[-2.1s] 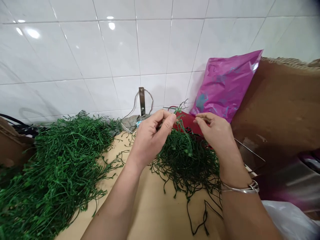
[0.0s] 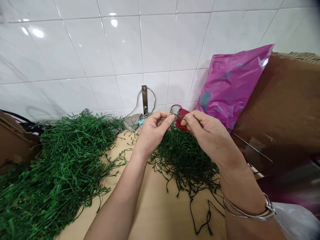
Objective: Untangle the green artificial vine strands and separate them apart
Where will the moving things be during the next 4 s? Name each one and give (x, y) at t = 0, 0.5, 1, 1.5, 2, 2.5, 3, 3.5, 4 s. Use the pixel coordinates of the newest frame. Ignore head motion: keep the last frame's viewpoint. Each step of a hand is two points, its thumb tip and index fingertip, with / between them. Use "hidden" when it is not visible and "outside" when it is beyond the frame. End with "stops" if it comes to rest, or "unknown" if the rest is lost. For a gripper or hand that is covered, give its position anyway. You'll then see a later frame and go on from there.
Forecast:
small bunch of green vine strands: (175, 117) (180, 124) (208, 127) (164, 115) (168, 117) (172, 115) (169, 112) (169, 118) (155, 114)
left hand: (176, 116)/(174, 121) (178, 125)/(177, 130) (199, 130)/(198, 137) (165, 114)/(162, 110) (169, 114)/(162, 111) (175, 120)/(170, 115) (177, 115)/(171, 120) (174, 113)/(169, 121) (161, 108)/(159, 112)

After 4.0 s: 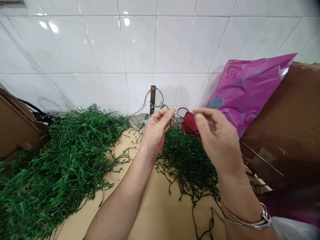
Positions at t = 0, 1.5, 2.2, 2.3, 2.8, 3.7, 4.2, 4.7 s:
small bunch of green vine strands: (167, 115) (149, 186) (151, 184) (150, 183) (150, 184) (157, 177) (151, 181) (141, 189)
left hand: (174, 109)/(172, 112) (156, 159)/(151, 165) (155, 160)/(153, 164) (153, 159)/(154, 162) (149, 157)/(155, 158) (167, 181)/(162, 169) (152, 185)/(146, 196) (144, 176)/(149, 180)
right hand: (195, 117)/(193, 115) (158, 169)/(153, 167) (165, 157)/(162, 158) (166, 157)/(163, 156) (181, 151)/(183, 137) (158, 167)/(161, 168) (154, 186)/(154, 190) (186, 151)/(181, 146)

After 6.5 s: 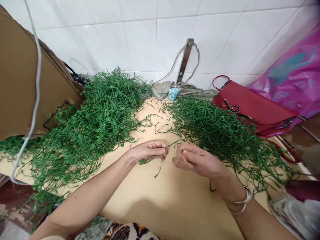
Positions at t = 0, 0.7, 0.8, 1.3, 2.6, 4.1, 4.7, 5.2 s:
small bunch of green vine strands: (160, 154) (164, 147) (165, 146) (171, 148) (167, 145) (167, 140) (167, 140) (169, 143)
left hand: (167, 150)/(165, 153) (169, 142)/(165, 139) (170, 143)/(166, 139) (172, 145)/(167, 154) (172, 143)/(168, 144) (169, 139)/(168, 138) (169, 140)/(167, 140) (170, 142)/(170, 142)
right hand: (180, 150)/(184, 163) (168, 142)/(169, 142) (168, 143)/(169, 144) (173, 145)/(171, 153) (175, 142)/(171, 146) (171, 141)/(169, 145) (171, 143)/(169, 144) (178, 143)/(178, 145)

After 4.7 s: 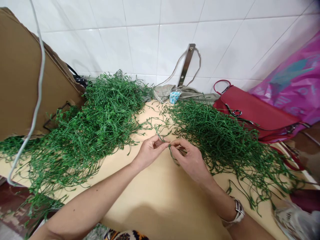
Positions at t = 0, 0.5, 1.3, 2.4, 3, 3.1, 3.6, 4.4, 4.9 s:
thin clear plastic bag: (298, 223) (298, 223) (298, 223) (298, 223) (298, 223) (298, 223) (242, 190) (182, 156) (168, 148)
brown mug with white rim: hidden hidden hidden hidden hidden hidden hidden (178, 164) (168, 157)
left hand: (170, 144)/(167, 143) (171, 146)/(171, 145) (165, 137)/(161, 143) (197, 187)/(188, 165) (211, 226)/(217, 214) (217, 233)/(225, 221) (221, 177)/(224, 170) (170, 161)/(173, 143) (166, 157)/(164, 146)
right hand: (172, 147)/(170, 148) (179, 147)/(179, 150) (165, 152)/(165, 160) (181, 157)/(176, 158) outside outside unknown

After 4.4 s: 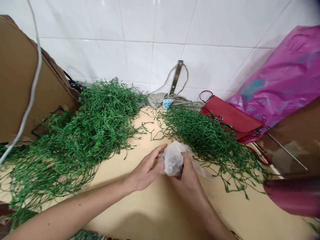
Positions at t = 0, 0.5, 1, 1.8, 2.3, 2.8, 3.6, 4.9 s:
thin clear plastic bag: (176, 158) (164, 150) (163, 148) (168, 161) (162, 158) (168, 171) (151, 164) (159, 164)
brown mug with white rim: (173, 165) (164, 158) (162, 156) (163, 156) (160, 156) (162, 159) (162, 157) (170, 159)
left hand: (166, 161)/(167, 145) (162, 158)/(160, 147) (166, 135)/(162, 138) (161, 161)/(157, 149) (155, 157)/(155, 151) (166, 166)/(165, 158) (156, 166)/(156, 152) (171, 182)/(174, 144)
right hand: (168, 167)/(174, 152) (176, 159)/(172, 151) (168, 152)/(170, 155) (180, 180)/(179, 184) (163, 178)/(150, 172) (172, 173)/(163, 173) (163, 166)/(159, 148) (167, 166)/(162, 150)

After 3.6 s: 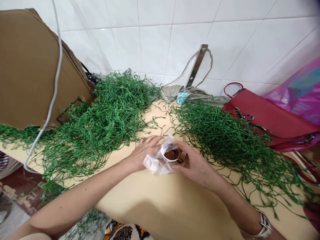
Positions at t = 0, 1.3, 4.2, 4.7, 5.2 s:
thin clear plastic bag: (159, 160) (168, 163) hidden hidden (179, 163)
brown mug with white rim: (172, 155) (181, 159) hidden hidden (185, 173)
left hand: (165, 163)/(166, 149) (180, 184)/(187, 144) unknown

